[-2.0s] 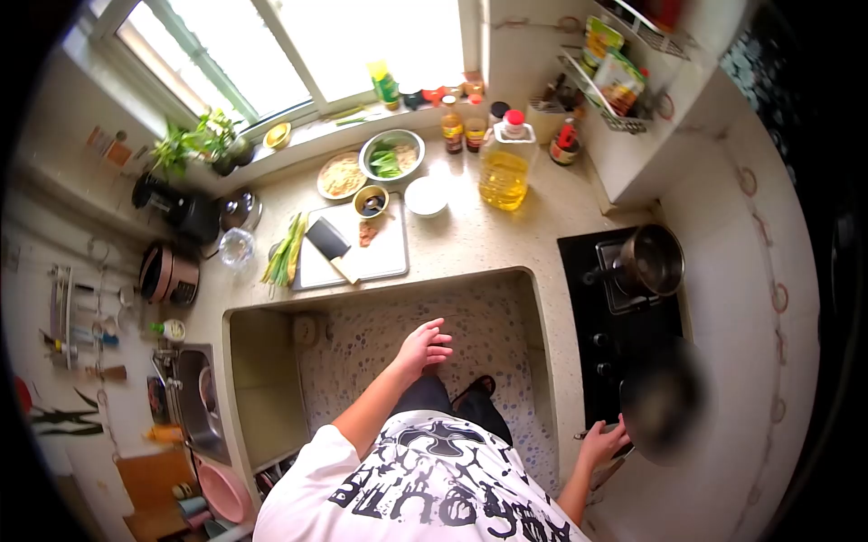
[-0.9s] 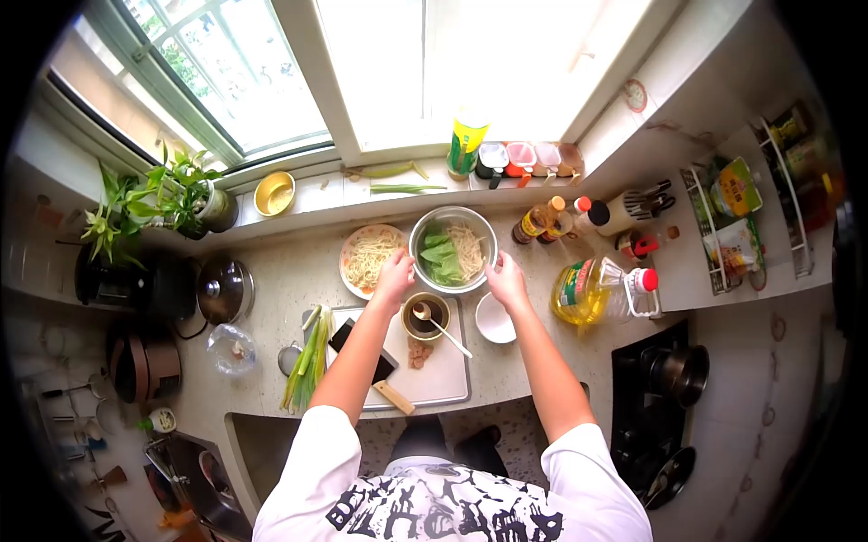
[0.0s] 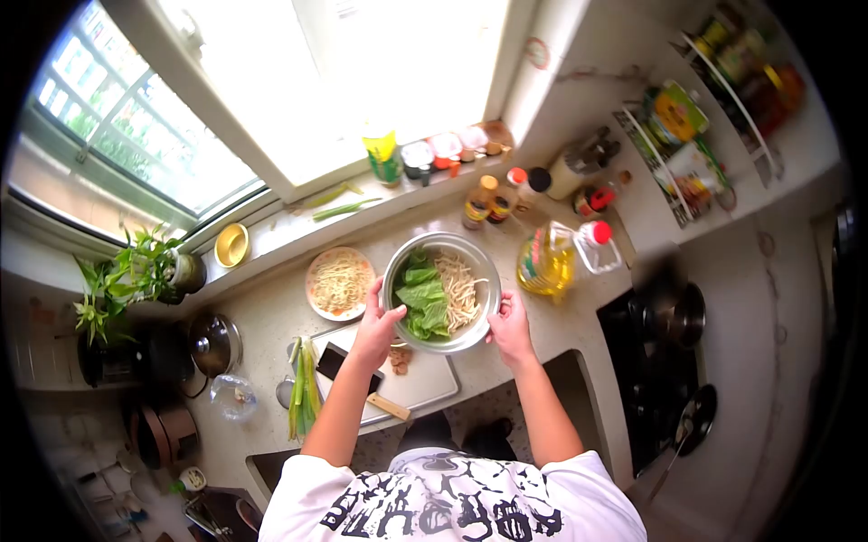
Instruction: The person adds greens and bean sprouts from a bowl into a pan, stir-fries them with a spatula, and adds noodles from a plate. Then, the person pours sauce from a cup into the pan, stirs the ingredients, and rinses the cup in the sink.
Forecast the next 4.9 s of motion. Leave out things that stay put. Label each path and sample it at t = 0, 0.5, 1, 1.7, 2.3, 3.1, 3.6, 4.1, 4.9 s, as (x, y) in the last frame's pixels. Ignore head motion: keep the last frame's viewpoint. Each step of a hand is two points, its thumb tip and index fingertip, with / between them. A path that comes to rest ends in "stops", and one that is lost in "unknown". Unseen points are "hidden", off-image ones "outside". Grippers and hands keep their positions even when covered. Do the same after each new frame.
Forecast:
stainless steel bowl: (441, 291) (582, 413) (638, 449) (668, 415) (681, 414) (693, 424) (687, 427) (681, 423) (678, 412)
metal spatula with wooden handle: (671, 461) (671, 461) (681, 468) (696, 455) (696, 456) (765, 482) stops
bunch of leafy greens: (422, 294) (567, 410) (628, 445) (662, 410) (674, 410) (688, 419) (682, 422) (675, 417) (672, 407)
bunch of bean sprouts: (458, 290) (596, 417) (645, 457) (674, 426) (689, 423) (699, 436) (689, 434) (709, 433) (706, 430)
left hand: (403, 308)/(387, 277) (561, 429)/(570, 408) (639, 462)/(642, 449) (676, 420)/(675, 412) (689, 420)/(686, 411) (700, 428)/(705, 407) (695, 428)/(699, 410) (686, 423)/(689, 407) (682, 416)/(686, 401)
right hand: (485, 313)/(494, 296) (615, 454)/(627, 441) (664, 497)/(674, 495) (676, 476)/(680, 476) (671, 473)/(676, 473) (695, 452)/(717, 423) (689, 446)/(699, 429) (714, 437)/(722, 429) (723, 423)/(727, 418)

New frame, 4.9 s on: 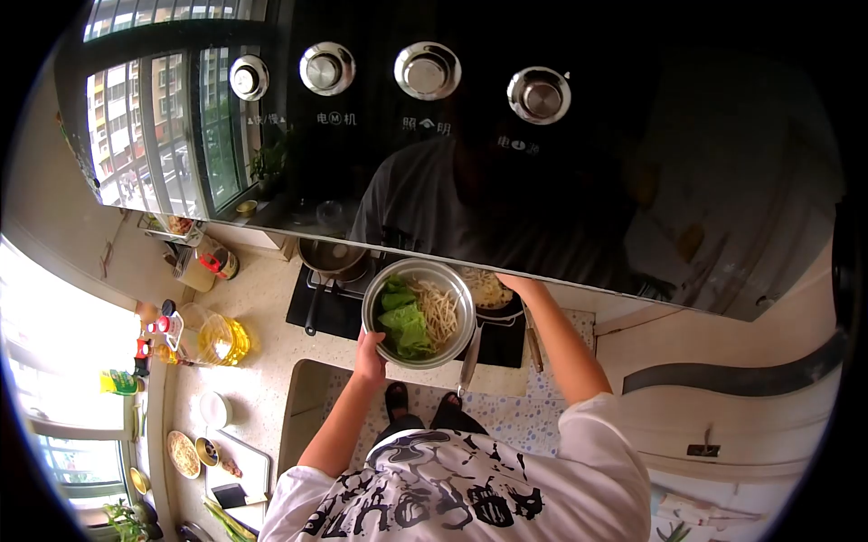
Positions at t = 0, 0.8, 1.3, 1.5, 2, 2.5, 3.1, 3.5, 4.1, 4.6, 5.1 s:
stainless steel bowl: (419, 313) (448, 321) (439, 312) (426, 309) (427, 308) (451, 316) (447, 314) (428, 310) (458, 315) (454, 313) (421, 314)
bunch of leafy greens: (401, 320) (429, 327) (421, 317) (410, 315) (411, 315) (435, 321) (432, 319) (414, 316) (439, 324) (467, 286) (477, 281)
bunch of bean sprouts: (484, 285) (482, 265) (488, 282) (492, 289) (494, 279) (494, 279) (494, 279) (494, 279) (494, 279) hidden hidden
left hand: (381, 335)/(382, 313) (411, 338)/(412, 316) (403, 331)/(402, 309) (391, 328)/(390, 306) (390, 330)/(390, 307) (414, 334)/(413, 309) (409, 327)/(412, 308) (393, 326)/(394, 306) (420, 327)/(418, 305) (414, 325)/(415, 306) (384, 327)/(385, 312)
right hand: (496, 255)/(499, 243) (463, 349)/(454, 320) (485, 297)/(487, 280) (498, 278)/(503, 269) (481, 303)/(479, 293) (472, 346)/(467, 326) (493, 290)/(488, 283) (516, 263)/(519, 249) (451, 349)/(428, 315) (479, 297)/(476, 269) (536, 270)/(542, 252)

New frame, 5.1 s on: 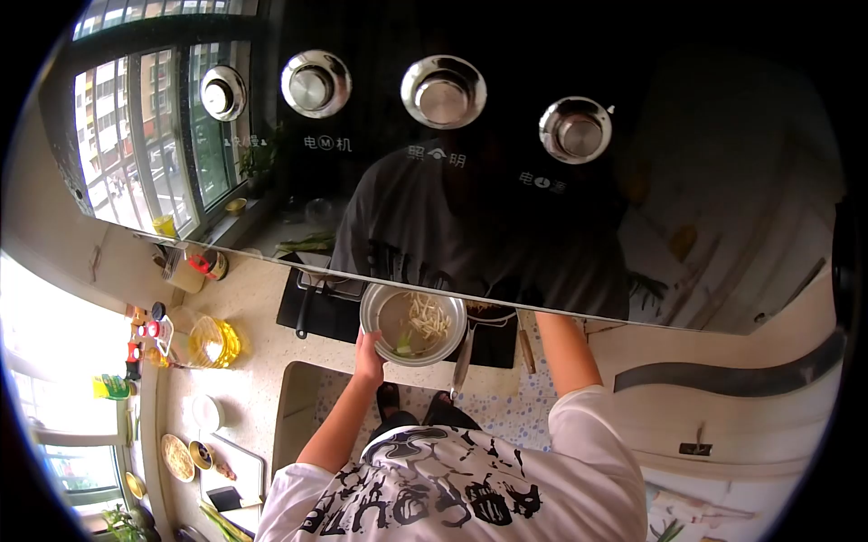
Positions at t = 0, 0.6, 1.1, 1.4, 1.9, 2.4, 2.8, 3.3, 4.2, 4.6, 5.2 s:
stainless steel bowl: (414, 318) (442, 312) (426, 323) (408, 320) (418, 325) (418, 338) (363, 370) (248, 436) (169, 396) stops
left hand: (377, 331)/(377, 316) (403, 325)/(399, 302) (390, 339)/(385, 319) (371, 342)/(368, 322) (380, 355)/(375, 331) (384, 366)/(378, 348) (338, 404)/(344, 388) (254, 468)/(265, 450) (174, 418)/(176, 417) (176, 417)/(175, 421) (369, 400)/(367, 376)
right hand: (529, 272)/(537, 254) (448, 336)/(436, 315) (488, 277)/(492, 271) (503, 280)/(505, 273) (426, 351)/(427, 340) (468, 317)/(471, 314) (500, 290)/(498, 284) (368, 406)/(348, 403) (300, 422)/(293, 415) (345, 416)/(339, 407) (519, 376)/(538, 367)

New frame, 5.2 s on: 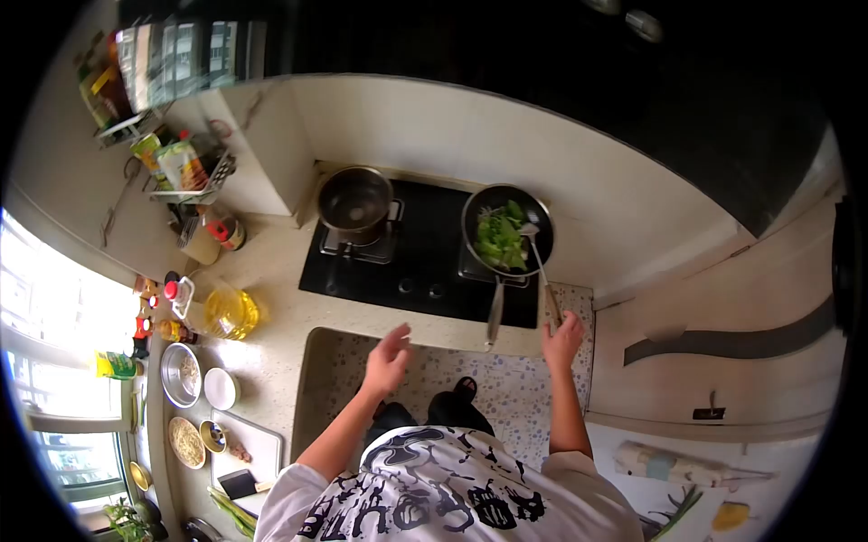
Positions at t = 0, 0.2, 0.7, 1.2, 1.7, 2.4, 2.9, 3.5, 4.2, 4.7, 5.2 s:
black frying pan: (507, 230) (507, 230) (509, 231) (508, 234) (508, 237) (508, 237) (508, 238) (508, 237) (510, 236) (510, 237) (507, 258)
metal spatula with wooden handle: (544, 275) (545, 269) (566, 254) (568, 277) (555, 260) (525, 253) (571, 280) (543, 266) (546, 252) (546, 239) (564, 290)
bunch of leafy greens: (500, 236) (500, 236) (500, 236) (513, 239) (506, 239) (502, 237) (516, 238) (507, 244) (495, 228) (493, 234) (489, 265)
bunch of bean sprouts: hidden hidden (537, 247) (509, 220) (523, 247) (510, 256) (520, 237) (504, 223) (503, 219) (503, 224) (496, 247)
left hand: (406, 349)/(403, 325) (482, 327)/(466, 313) (509, 305)/(505, 315) (509, 306)/(505, 318) (507, 309)/(503, 322) (509, 309)/(505, 321) (508, 310)/(504, 322) (509, 309)/(506, 321) (510, 309)/(507, 320) (511, 311)/(506, 320) (497, 347)/(486, 350)
right hand: (549, 323)/(567, 312) (550, 307)/(567, 290) (579, 290)/(582, 279) (588, 306)/(589, 295) (572, 289)/(575, 280) (540, 280)/(543, 272) (592, 304)/(593, 295) (555, 293)/(558, 285) (559, 280)/(562, 274) (556, 268)/(560, 262) (583, 327)/(585, 316)

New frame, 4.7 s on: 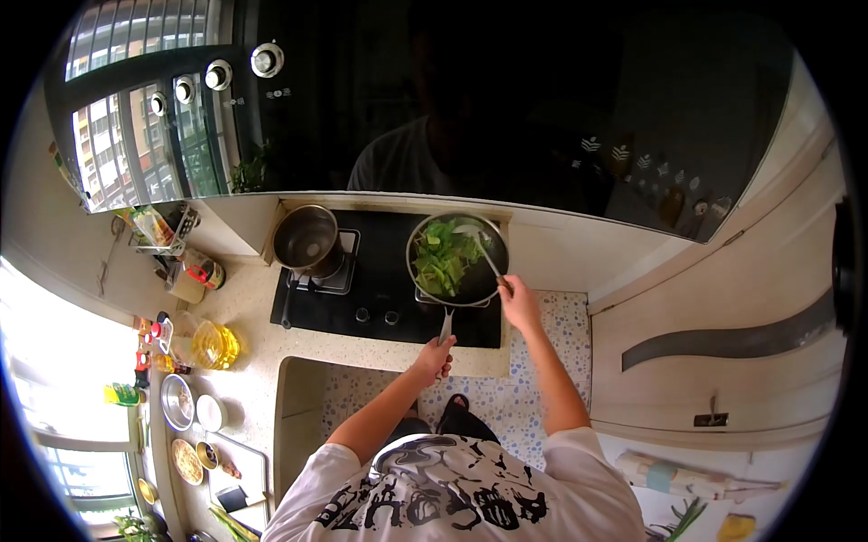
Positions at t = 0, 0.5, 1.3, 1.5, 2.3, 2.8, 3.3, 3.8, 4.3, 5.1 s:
black frying pan: (457, 259) (452, 282) (465, 290) (467, 270) (457, 259) stops
metal spatula with wooden handle: (488, 259) (500, 314) (519, 342) (522, 329) (519, 296) (489, 258) (499, 281) (492, 260) (487, 273) (490, 286)
bunch of leafy greens: (446, 256) (446, 287) (467, 287) (468, 269) (459, 259) (455, 259) (455, 268) (453, 267) stops
bunch of bean sprouts: (441, 248) (433, 273) (460, 272) (461, 251) (449, 245) (442, 246) (452, 244) (446, 246) (444, 261) (445, 263)
left hand: (454, 337)/(453, 345) (438, 374)/(429, 377) (452, 388)/(444, 393) (457, 366)/(447, 370) (451, 344)/(441, 347) (448, 338)/(446, 344) stops
right hand: (501, 289)/(507, 281) (526, 352)/(530, 339) (546, 376)/(549, 363) (548, 367)/(551, 354) (536, 326)/(539, 313) (502, 281)/(506, 270) (517, 308)/(519, 297) (505, 283)/(508, 274) (508, 289)/(511, 283) (518, 308)/(516, 299)

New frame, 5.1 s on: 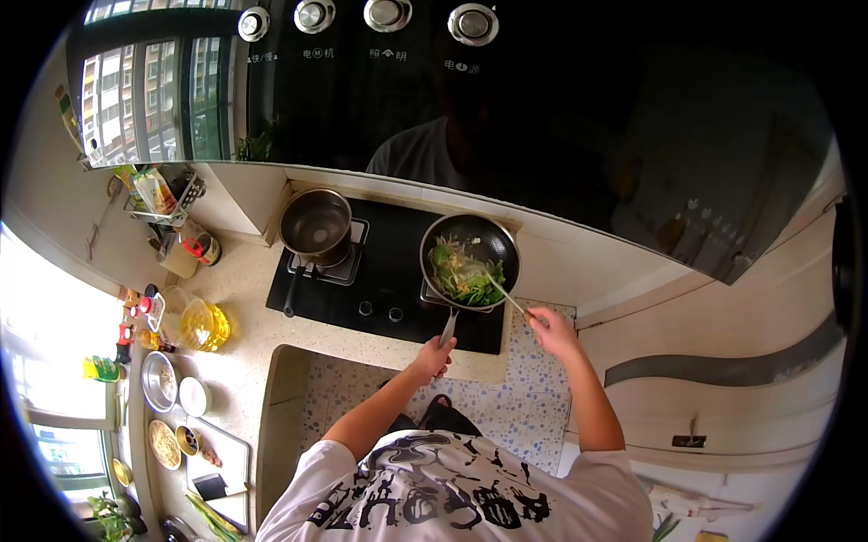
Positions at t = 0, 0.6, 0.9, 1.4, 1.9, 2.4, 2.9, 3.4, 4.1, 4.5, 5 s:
metal spatula with wooden handle: (506, 294) (487, 268) (506, 293) (497, 269) (521, 266) (500, 286) (508, 279) (507, 271) (515, 273) (498, 290) (495, 271)
bunch of leafy greens: (467, 275) (469, 264) (484, 275) (482, 272) (487, 269) (483, 271) (478, 265) (472, 261) stops
bunch of bean sprouts: (464, 267) (465, 256) (460, 248) (461, 250) (461, 256) (451, 260) (449, 255) (450, 255) (457, 260) (458, 269) (447, 252)
right hand: (531, 318)/(530, 310) (498, 292)/(499, 278) (528, 322)/(526, 306) (504, 294)/(507, 283) (536, 297)/(540, 286) (524, 308)/(523, 301) (529, 309)/(529, 298) (525, 297)/(526, 286) (533, 301)/(533, 290) (517, 318)/(519, 306) (511, 304)/(512, 292)

